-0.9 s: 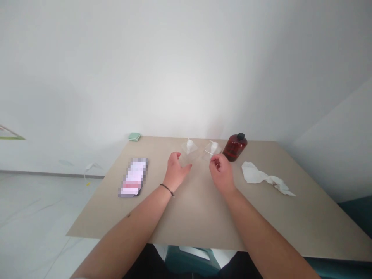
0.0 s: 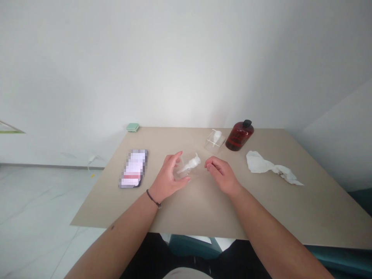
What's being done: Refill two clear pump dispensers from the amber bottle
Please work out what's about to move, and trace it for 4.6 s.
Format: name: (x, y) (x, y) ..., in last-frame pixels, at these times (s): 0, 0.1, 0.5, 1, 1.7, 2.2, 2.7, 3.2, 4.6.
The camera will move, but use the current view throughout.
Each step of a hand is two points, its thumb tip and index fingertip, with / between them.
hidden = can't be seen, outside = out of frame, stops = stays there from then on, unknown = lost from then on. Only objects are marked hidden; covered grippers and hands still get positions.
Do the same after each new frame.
clear square dispenser bottle: (187, 167) (189, 168) (185, 162) (178, 154) (178, 153) (179, 154) (184, 162) (187, 190) (191, 194)
white pump head with tube: (194, 161) (196, 161) (189, 156) (178, 145) (177, 144) (178, 145) (184, 154) (196, 183) (199, 188)
amber bottle: (239, 136) (239, 136) (239, 136) (239, 136) (240, 144) (219, 164) (220, 164) stops
black bottle cap: (247, 123) (247, 123) (247, 123) (247, 123) (254, 131) (227, 153) stops
left hand: (188, 177)/(184, 153) (190, 178)/(186, 155) (186, 171)/(178, 153) (181, 161)/(170, 147) (185, 169)/(178, 155) (185, 160)/(169, 144) (185, 170)/(176, 152) (188, 200)/(186, 175) (192, 207)/(190, 178)
right hand: (206, 165)/(207, 170) (202, 169)/(205, 172) (213, 160)/(214, 163) (246, 129)/(252, 119) (244, 131)/(255, 135) (220, 153)/(227, 156) (223, 155)/(227, 151) (187, 181)/(199, 191) (195, 190)/(193, 184)

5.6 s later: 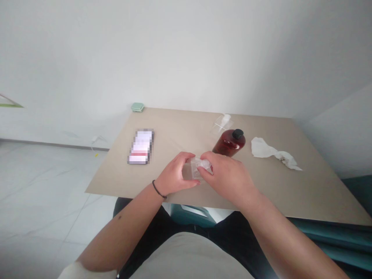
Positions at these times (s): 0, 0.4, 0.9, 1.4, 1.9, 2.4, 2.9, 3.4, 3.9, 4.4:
white pump head with tube: (204, 165) (206, 163) (203, 165) (205, 167) (205, 166) (205, 165) (206, 163) (214, 161) (225, 160) (226, 160)
right hand: (202, 166)/(203, 164) (200, 160)/(202, 161) (202, 167)/(200, 160) (204, 165)/(203, 163) (205, 167)/(196, 154) (205, 165)/(199, 158) (205, 163)/(199, 157) (210, 159)/(204, 151) (219, 157)/(214, 151) (220, 158)/(216, 152)

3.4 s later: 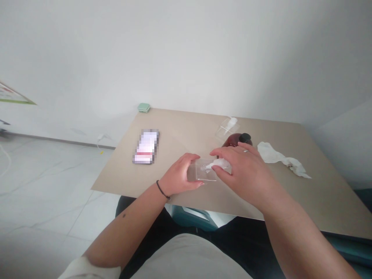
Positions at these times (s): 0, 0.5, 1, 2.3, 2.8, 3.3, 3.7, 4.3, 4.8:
clear square dispenser bottle: (202, 170) (201, 170) (201, 170) (201, 166) (200, 164) (195, 162) stops
white pump head with tube: (220, 165) (232, 165) (233, 165) (230, 171) (229, 170) (226, 172) (225, 172) stops
left hand: (203, 183)/(201, 159) (202, 182)/(200, 159) (202, 182)/(200, 158) (201, 179)/(197, 156) (199, 176)/(195, 154) (194, 171)/(188, 151) stops
right hand: (216, 163)/(210, 155) (225, 162)/(220, 155) (226, 163)/(222, 156) (230, 171)/(226, 165) (229, 169)/(229, 163) (228, 172)/(229, 168) (226, 172)/(227, 170) stops

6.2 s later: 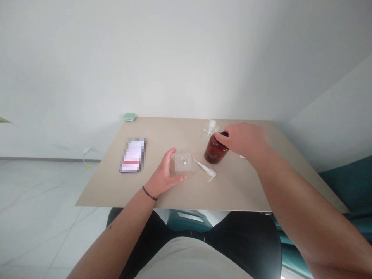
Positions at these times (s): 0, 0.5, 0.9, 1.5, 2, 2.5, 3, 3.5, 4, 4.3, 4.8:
amber bottle: (216, 148) (208, 181) (203, 182) (203, 180) (200, 179) (201, 179) (201, 182) (201, 182) (201, 183) (201, 181) (211, 180)
black bottle cap: (224, 135) (222, 169) (213, 171) (213, 172) (210, 172) (209, 174) (209, 177) (226, 154) (218, 158) stops
left hand: (184, 176)/(175, 149) (225, 208)/(202, 159) (216, 206)/(205, 166) (215, 203)/(205, 165) (212, 202)/(205, 163) (212, 201)/(203, 164) (213, 206)/(203, 167) (210, 211)/(201, 168) (209, 213)/(200, 169) (213, 209)/(200, 166) (225, 212)/(209, 164)
right hand: (216, 134)/(229, 143) (205, 162)/(231, 177) (201, 170)/(217, 173) (208, 170)/(209, 173) (206, 172)/(203, 167) (201, 173)/(201, 164) (211, 176)/(202, 172) (220, 152)/(223, 151) (218, 158)/(217, 155) (218, 160)/(218, 152) (203, 209)/(211, 165)

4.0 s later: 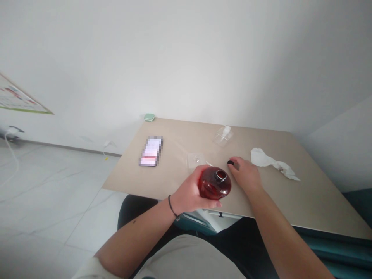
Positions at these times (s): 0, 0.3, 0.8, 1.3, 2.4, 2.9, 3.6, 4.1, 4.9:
clear square dispenser bottle: (195, 161) (195, 161) (195, 161) (194, 162) (197, 181) (199, 180) (201, 180) (201, 173) (199, 174)
amber bottle: (214, 184) (214, 181) (224, 181) (233, 186) (237, 187) (238, 187) (241, 186) (234, 179) (229, 179)
left hand: (221, 211)/(214, 170) (225, 207)/(215, 168) (238, 208)/(224, 166) (201, 173)/(186, 148) (199, 195)/(194, 163) (200, 196)/(197, 163) (202, 194)/(199, 161) (201, 186)/(198, 158) (201, 188)/(198, 163)
right hand: (230, 164)/(229, 160) (230, 165)/(230, 158) (215, 206)/(225, 167) (223, 201)/(237, 169) (235, 202)/(238, 171) (237, 200)/(236, 171) (241, 201)/(234, 168) (235, 192)/(227, 165) (231, 190)/(222, 168)

